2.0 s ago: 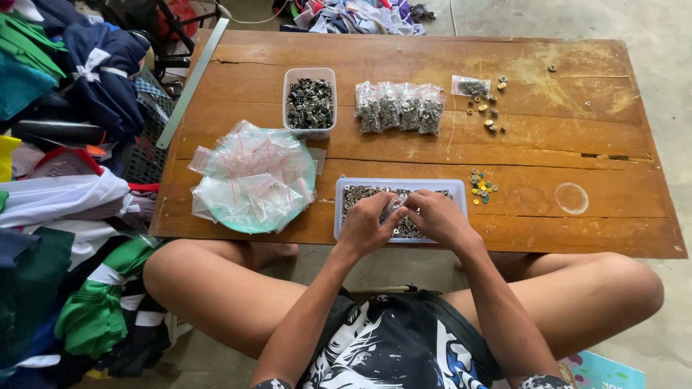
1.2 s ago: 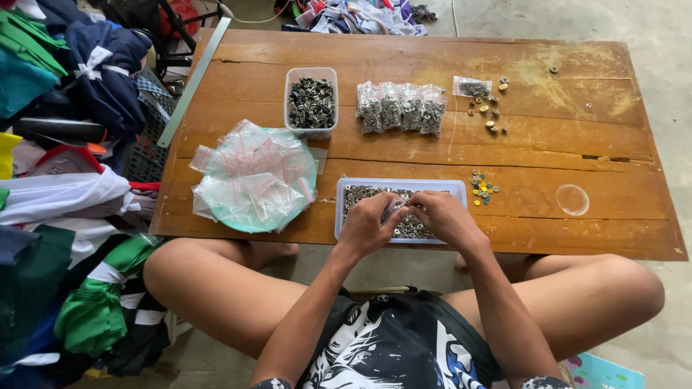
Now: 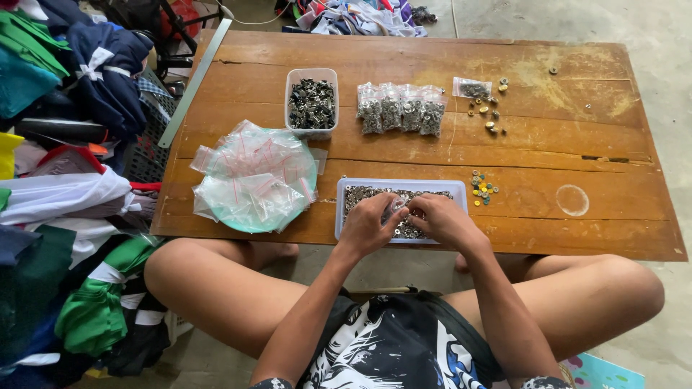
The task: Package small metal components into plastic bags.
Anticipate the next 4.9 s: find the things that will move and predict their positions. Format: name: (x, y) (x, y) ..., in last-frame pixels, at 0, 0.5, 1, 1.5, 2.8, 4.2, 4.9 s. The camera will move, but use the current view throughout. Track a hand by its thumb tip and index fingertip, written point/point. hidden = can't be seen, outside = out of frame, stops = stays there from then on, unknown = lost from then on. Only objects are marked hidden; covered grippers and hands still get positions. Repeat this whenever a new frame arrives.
right hand: (409, 220)/(409, 214) (412, 218)/(408, 211) (412, 217)/(410, 209) (413, 200)/(411, 191) (405, 205)/(404, 203) (409, 212)/(403, 206) (413, 208)/(408, 203)

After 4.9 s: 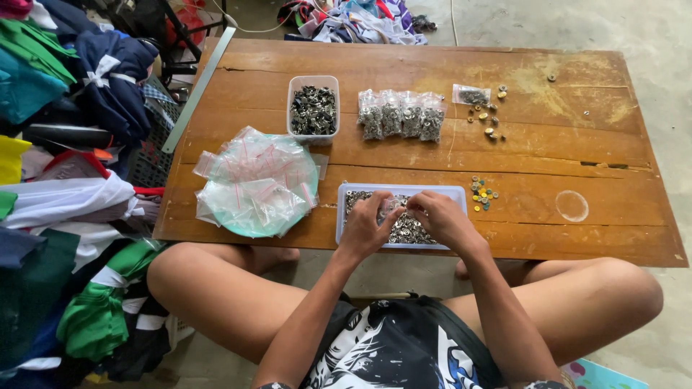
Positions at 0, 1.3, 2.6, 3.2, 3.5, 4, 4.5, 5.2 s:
right hand: (413, 214)/(408, 209) (401, 206)/(397, 201) (408, 226)/(405, 223) (407, 203)/(400, 202) (405, 206)/(398, 204) (415, 203)/(415, 192) (406, 225)/(400, 218) (409, 215)/(403, 212)

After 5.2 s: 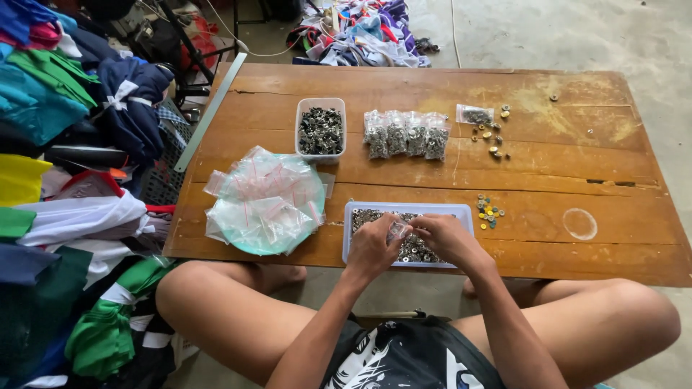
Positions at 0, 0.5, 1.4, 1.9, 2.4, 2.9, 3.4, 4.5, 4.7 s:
small clear zip bag: (399, 230) (396, 229) (390, 226) (393, 227) (393, 226) (392, 226) (392, 228) (389, 215) (378, 181)
left hand: (407, 230)/(400, 229) (405, 227)/(399, 224) (410, 221)/(402, 228) (411, 225)/(400, 225) (411, 226)/(399, 226) (410, 226)/(398, 226) (410, 228)/(400, 228) (405, 214)/(397, 211) (397, 182)/(389, 179)
right hand: (415, 234)/(408, 231) (412, 233)/(412, 226) (421, 235)/(419, 222) (417, 236)/(412, 231) (419, 235)/(416, 232) (421, 235)/(414, 230) (414, 240)/(411, 238) (473, 189)/(463, 191) (501, 174)/(490, 176)

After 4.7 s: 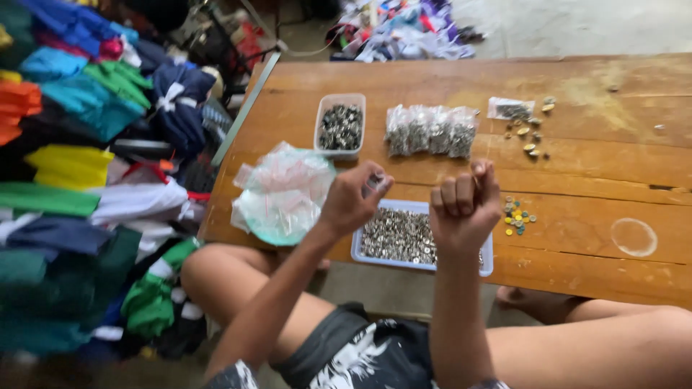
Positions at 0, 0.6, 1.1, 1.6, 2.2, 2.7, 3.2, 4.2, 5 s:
small clear zip bag: (374, 184) (376, 221) (391, 238) (391, 237) (389, 240) (390, 241) (385, 234) (384, 230) (391, 241)
left hand: (392, 184)/(384, 181) (396, 215)/(389, 216) (407, 232)/(402, 238) (407, 239)/(400, 239) (403, 239)/(394, 238) (402, 242)/(394, 238) (397, 245)/(387, 228) (396, 231)/(397, 223) (410, 246)/(400, 235)
right hand: (492, 169)/(480, 172) (413, 231)/(414, 228) (417, 240)/(413, 238) (415, 225)/(409, 220) (398, 231)/(394, 234) (395, 236)/(392, 238) (425, 249)/(423, 229) (416, 244)/(410, 239) (409, 262)/(408, 256)

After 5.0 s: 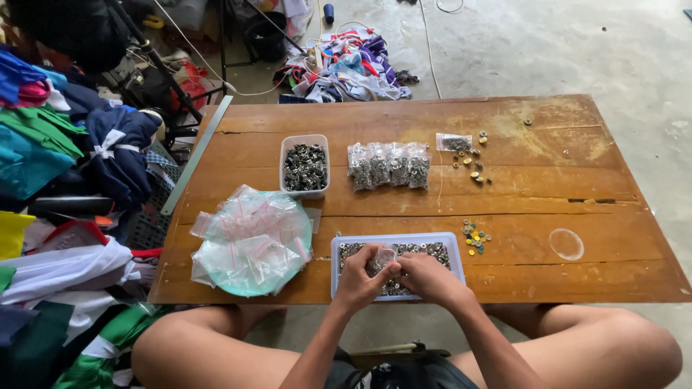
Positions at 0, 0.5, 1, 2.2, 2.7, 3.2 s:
left hand: (401, 265)/(391, 254) (403, 267)/(396, 261) (403, 266)/(395, 262) (405, 260)/(400, 254) (399, 251)/(396, 245) (399, 251)/(397, 244)
right hand: (400, 280)/(398, 275) (406, 265)/(402, 261) (404, 260)/(404, 254) (417, 238)/(408, 235) (410, 260)/(400, 256) (408, 246)/(404, 248)

